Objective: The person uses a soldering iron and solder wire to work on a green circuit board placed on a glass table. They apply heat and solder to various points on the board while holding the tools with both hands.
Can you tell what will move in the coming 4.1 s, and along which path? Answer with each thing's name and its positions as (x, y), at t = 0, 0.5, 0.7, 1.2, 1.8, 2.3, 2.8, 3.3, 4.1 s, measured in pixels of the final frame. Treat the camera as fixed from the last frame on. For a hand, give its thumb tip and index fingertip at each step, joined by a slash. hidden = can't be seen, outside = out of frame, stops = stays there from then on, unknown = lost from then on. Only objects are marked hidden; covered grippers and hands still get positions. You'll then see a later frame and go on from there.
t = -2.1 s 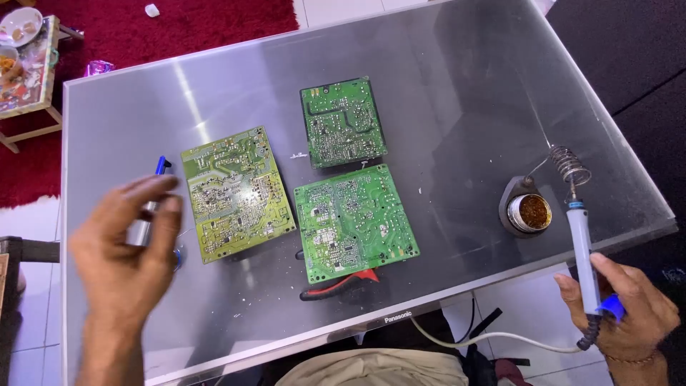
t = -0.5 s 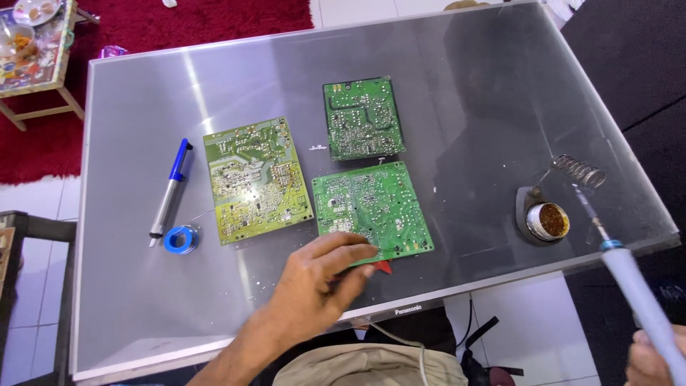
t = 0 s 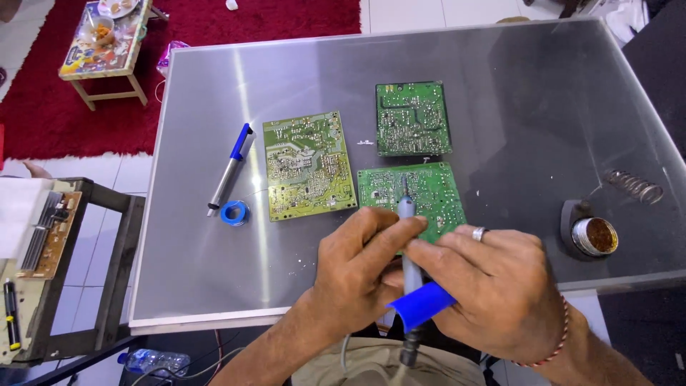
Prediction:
grey soldering iron: (411, 241) (334, 150) (359, 133) (336, 118) (338, 174) (343, 185) (342, 193) stops
blue and silver desoldering pump: (423, 303) (594, 221) (549, 165) (532, 147) (508, 144) (502, 138) (498, 142) (506, 146) (500, 147)
left hand: (407, 247)/(419, 219) (312, 143)/(315, 135) (324, 129)/(344, 132) (296, 106)/(326, 102) (346, 163)/(343, 172) (361, 175)/(355, 180) (366, 184)/(358, 191) stops
right hand: (418, 263)/(411, 247) (611, 161)/(599, 149) (559, 149)/(558, 121) (533, 118)/(523, 119) (528, 123)/(499, 119) (513, 122)/(501, 114) (500, 125)/(486, 118) (512, 125)/(498, 119) (506, 128)/(489, 119)

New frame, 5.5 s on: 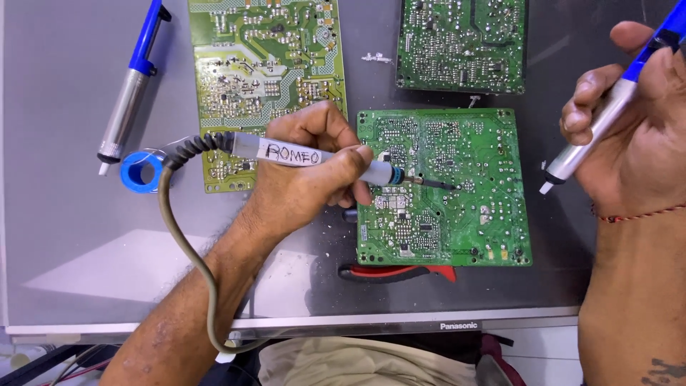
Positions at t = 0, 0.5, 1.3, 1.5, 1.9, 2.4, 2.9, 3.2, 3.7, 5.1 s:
grey soldering iron: (325, 160) (317, 179) (327, 186) (329, 186) (326, 186) stops
blue and silver desoldering pump: (622, 93) (618, 93) (622, 94) (619, 94) (639, 92) (587, 123) stops
left hand: (371, 149)/(352, 161) (345, 159)/(330, 177) (349, 167)/(336, 179) (349, 167)/(336, 179) (352, 168)/(336, 183) (356, 168)/(343, 184) stops
right hand: (660, 55)/(619, 39) (653, 54)/(611, 40) (662, 53)/(614, 38) (657, 53)/(612, 40) (677, 62)/(643, 42) (631, 107)/(618, 70) (631, 99)/(615, 67) (629, 99)/(614, 66) (629, 98)/(615, 64) (635, 96)/(616, 64)

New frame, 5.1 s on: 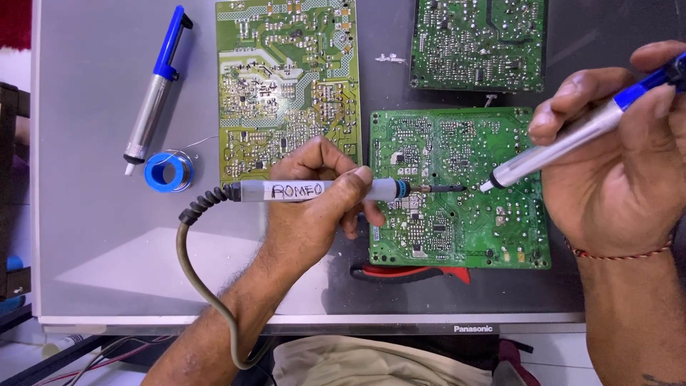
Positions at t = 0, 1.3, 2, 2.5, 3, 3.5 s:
right hand: (659, 92)/(640, 59) (656, 92)/(640, 59) (652, 93)/(635, 60) (654, 92)/(638, 59) (639, 96)/(626, 65) (632, 98)/(629, 67)

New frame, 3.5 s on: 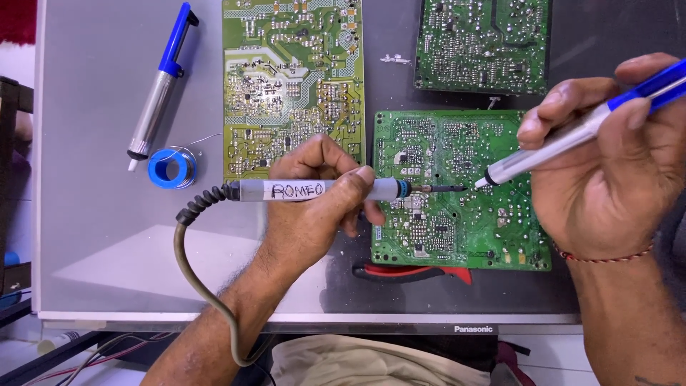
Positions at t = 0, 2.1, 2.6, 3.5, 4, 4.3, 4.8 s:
grey soldering iron: (336, 190) (334, 196) (425, 252) outside (531, 212) (323, 204) (316, 199)
blue and silver desoldering pump: (598, 120) (685, 121) outside outside outside outside (657, 120)
left hand: (370, 169)/(354, 186) (375, 180)/(359, 194) (474, 238)/(450, 248) outside (588, 191)/(563, 207) (350, 185)/(329, 196) (352, 187)/(335, 198)
right hand: (635, 102)/(631, 71) outside unknown

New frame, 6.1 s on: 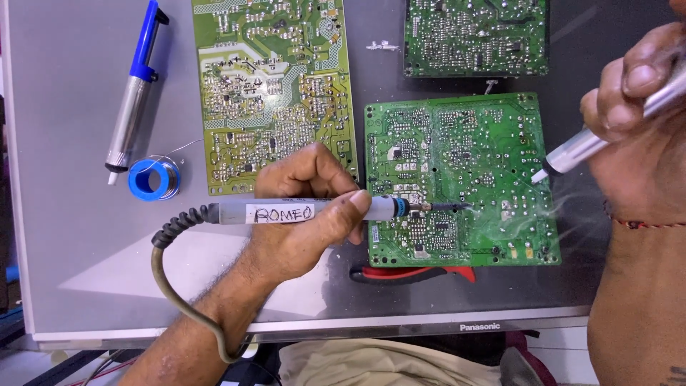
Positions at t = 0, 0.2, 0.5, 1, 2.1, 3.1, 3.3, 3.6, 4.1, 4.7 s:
blue and silver desoldering pump: (654, 104) (655, 103) (658, 103) (654, 101) (672, 84) (677, 81) (678, 80) outside outside outside
right hand: outside/(666, 29) outside/(668, 29) outside/(676, 9) outside/(670, 8) outside outside outside outside outside outside

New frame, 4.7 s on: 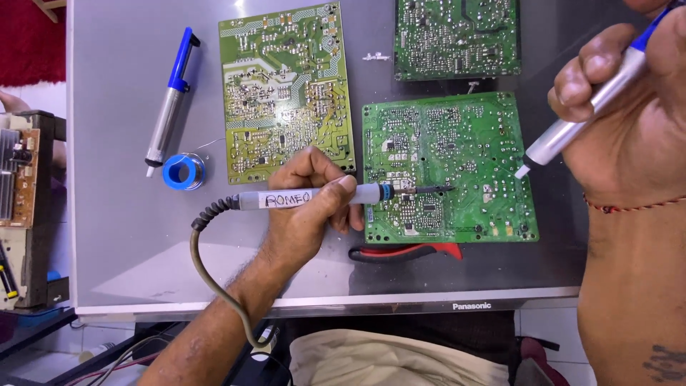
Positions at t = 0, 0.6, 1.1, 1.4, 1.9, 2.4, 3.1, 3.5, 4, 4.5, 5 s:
blue and silver desoldering pump: (625, 70) (614, 79) (612, 79) (613, 80) (613, 81) (606, 86) (551, 97) (551, 96) (545, 100) (527, 110) (552, 108)
right hand: (678, 32)/(635, 5) (654, 42)/(601, 73) (649, 41)/(594, 72) (650, 45)/(601, 54) (652, 47)/(619, 9) (647, 46)/(611, 13) (578, 61)/(556, 39) (577, 62)/(554, 40) (574, 62)/(546, 42) (553, 77)/(533, 51) (599, 71)/(553, 41)

